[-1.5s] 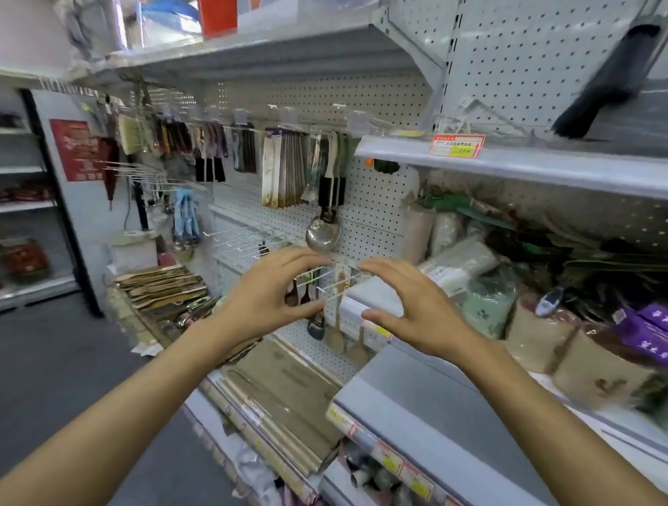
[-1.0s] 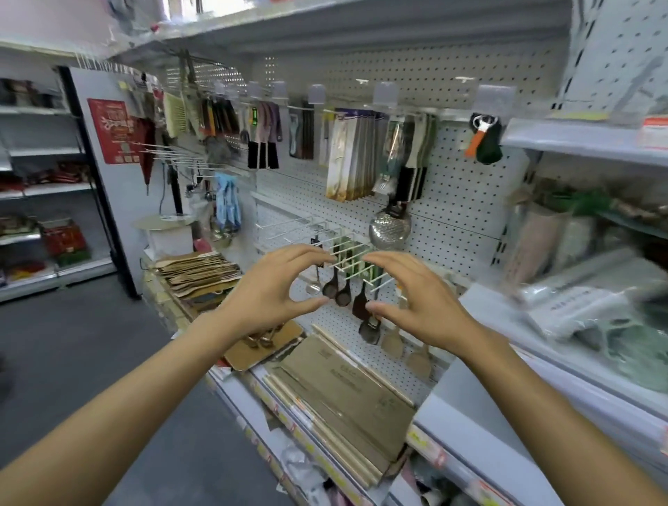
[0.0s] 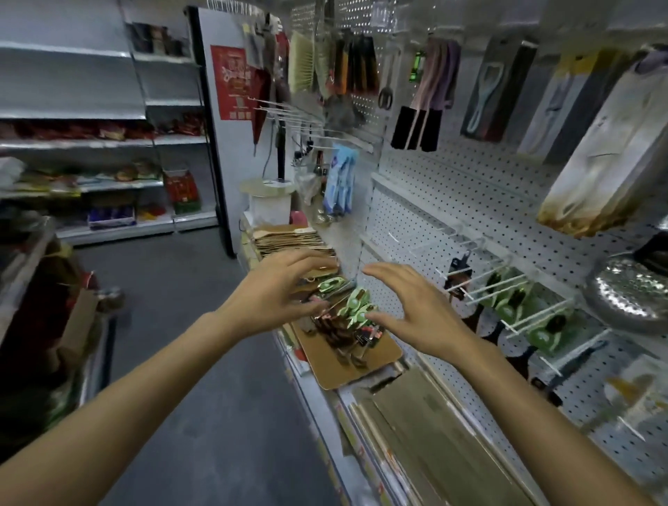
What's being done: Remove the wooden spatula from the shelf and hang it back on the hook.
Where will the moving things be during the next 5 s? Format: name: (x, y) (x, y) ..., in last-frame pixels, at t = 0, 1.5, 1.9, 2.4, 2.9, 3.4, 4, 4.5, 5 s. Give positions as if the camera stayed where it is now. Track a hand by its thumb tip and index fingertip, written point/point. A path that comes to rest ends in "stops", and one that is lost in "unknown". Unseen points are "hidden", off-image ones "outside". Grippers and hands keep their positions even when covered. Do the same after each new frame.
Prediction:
pale wooden spatula with white label: hidden hidden hidden hidden (288, 239) (299, 264) (302, 261) (288, 246) (273, 256)
brown wooden spatula with white label: hidden hidden hidden hidden hidden (296, 261) (290, 252) (281, 239) (274, 248)
left hand: (331, 303)/(337, 263) (216, 190)/(226, 179) (233, 183)/(241, 173) (255, 194)/(264, 188) (279, 236)/(285, 237) (291, 263)/(295, 261) (288, 252)/(293, 253) (276, 242)/(278, 239) (265, 251)/(268, 247)
right hand: (364, 311)/(361, 266) (231, 195)/(238, 177) (247, 187)/(253, 173) (266, 200)/(276, 192) (286, 243)/(294, 242) (294, 268)/(290, 268) (293, 264)/(297, 264) (284, 250)/(284, 248) (272, 259)/(269, 258)

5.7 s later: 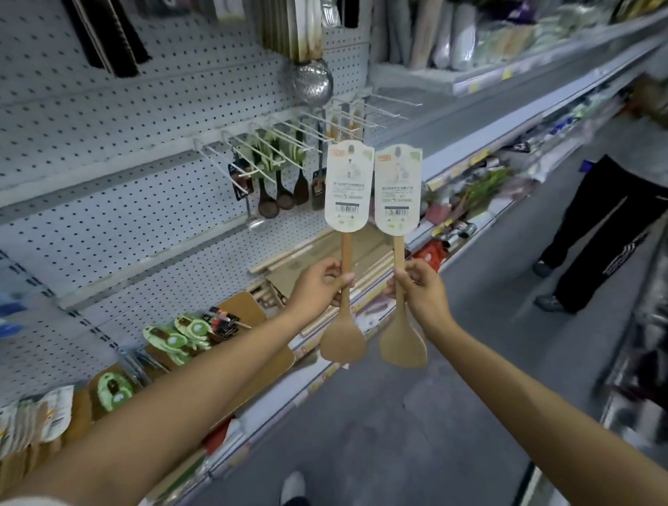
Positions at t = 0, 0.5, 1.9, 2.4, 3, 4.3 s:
pale wooden spatula with white label: (400, 261) (430, 219) (420, 175) (403, 169) (369, 164) (356, 151)
brown wooden spatula with white label: (347, 256) (391, 201) (432, 137) (425, 134) (416, 139) (424, 142)
left hand: (351, 276)/(348, 275) (390, 231)/(389, 228) (413, 172)/(416, 171) (408, 173)/(410, 175) (401, 177)/(401, 182) (412, 189)/(410, 189)
right hand: (398, 270)/(398, 276) (429, 222)/(426, 226) (425, 163)/(428, 168) (408, 157)/(411, 160) (375, 147)/(375, 151) (398, 159)/(392, 157)

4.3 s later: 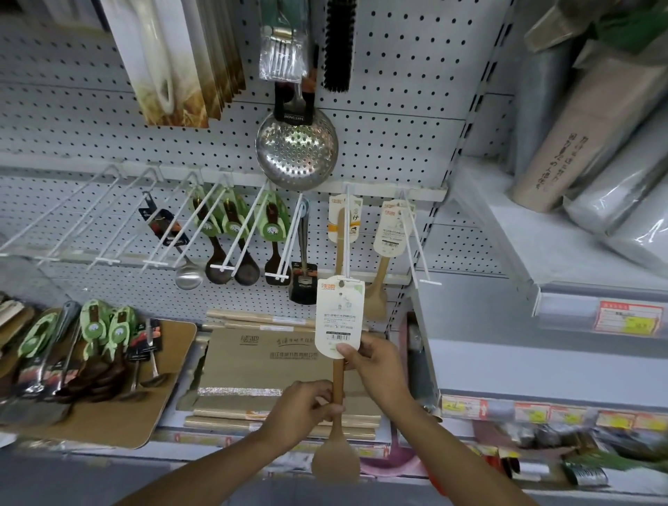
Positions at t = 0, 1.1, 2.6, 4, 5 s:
brown wooden spatula with white label: (338, 376) (339, 300) (339, 254) stops
left hand: (343, 406)/(342, 403) (333, 326)/(337, 326) outside outside outside
right hand: (341, 344)/(336, 332) (341, 261)/(340, 270) (28, 399)/(27, 359) outside outside

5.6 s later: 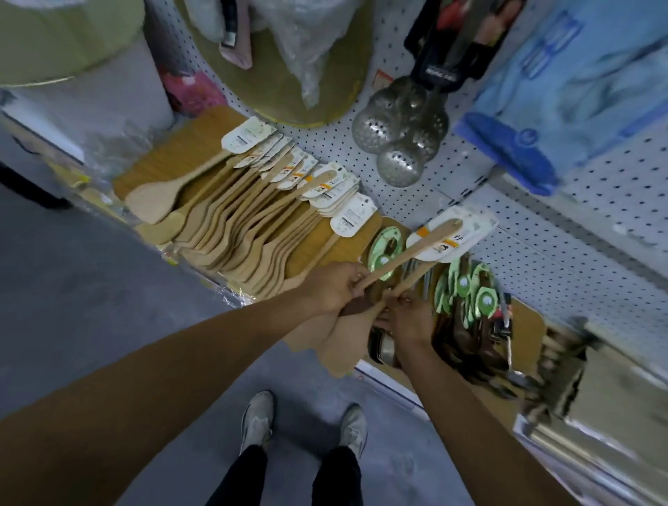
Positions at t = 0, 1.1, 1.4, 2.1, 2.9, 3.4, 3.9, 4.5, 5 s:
wooden spatula with orange-striped label: (371, 279) outside outside outside outside outside outside outside outside
wooden spatula with white label: (402, 288) outside outside outside outside outside outside outside outside
left hand: (358, 290)/(369, 278) outside outside outside outside outside outside outside outside
right hand: (386, 295)/(384, 300) outside outside outside outside outside outside outside outside

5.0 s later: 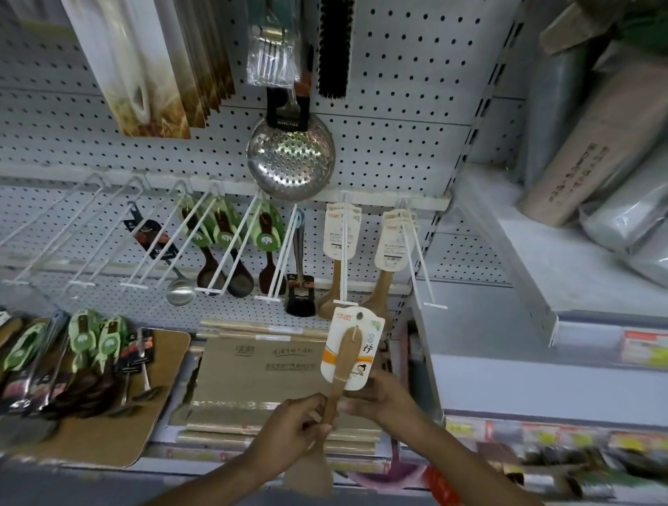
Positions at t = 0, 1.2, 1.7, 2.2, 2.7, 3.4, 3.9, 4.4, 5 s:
wooden spatula with orange-striped label: (334, 396) (329, 351) (332, 303) (324, 261) stops
left hand: (329, 425)/(334, 422) (330, 377)/(332, 378) (331, 334)/(333, 332) (301, 328)/(302, 313) (178, 353)/(185, 333) outside outside outside outside
right hand: (341, 406)/(338, 379) (333, 320)/(331, 316) unknown

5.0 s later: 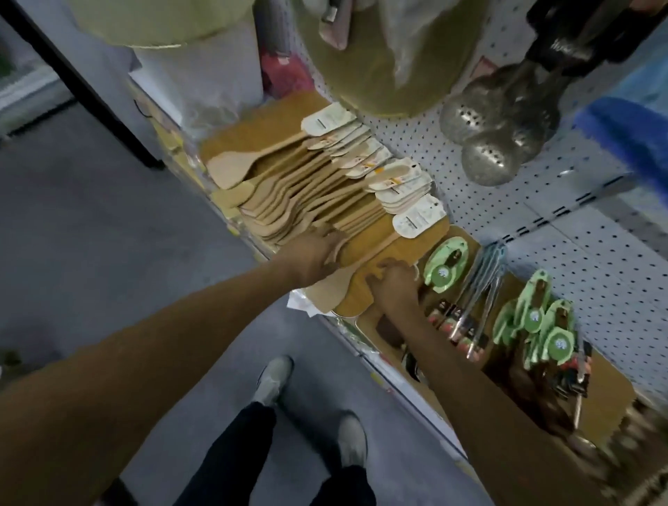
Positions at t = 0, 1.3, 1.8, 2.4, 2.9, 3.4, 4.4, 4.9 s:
wooden spatula with white label: (371, 256) (451, 298) (653, 470) hidden hidden hidden hidden hidden
wooden spatula with white label: (355, 226) (400, 259) (552, 386) hidden hidden hidden hidden hidden
left hand: (339, 265)/(342, 235) (403, 276)/(395, 264) (535, 418)/(530, 386) outside unknown
right hand: (365, 278)/(377, 271) (422, 302)/(423, 306) (606, 457)/(591, 483) unknown

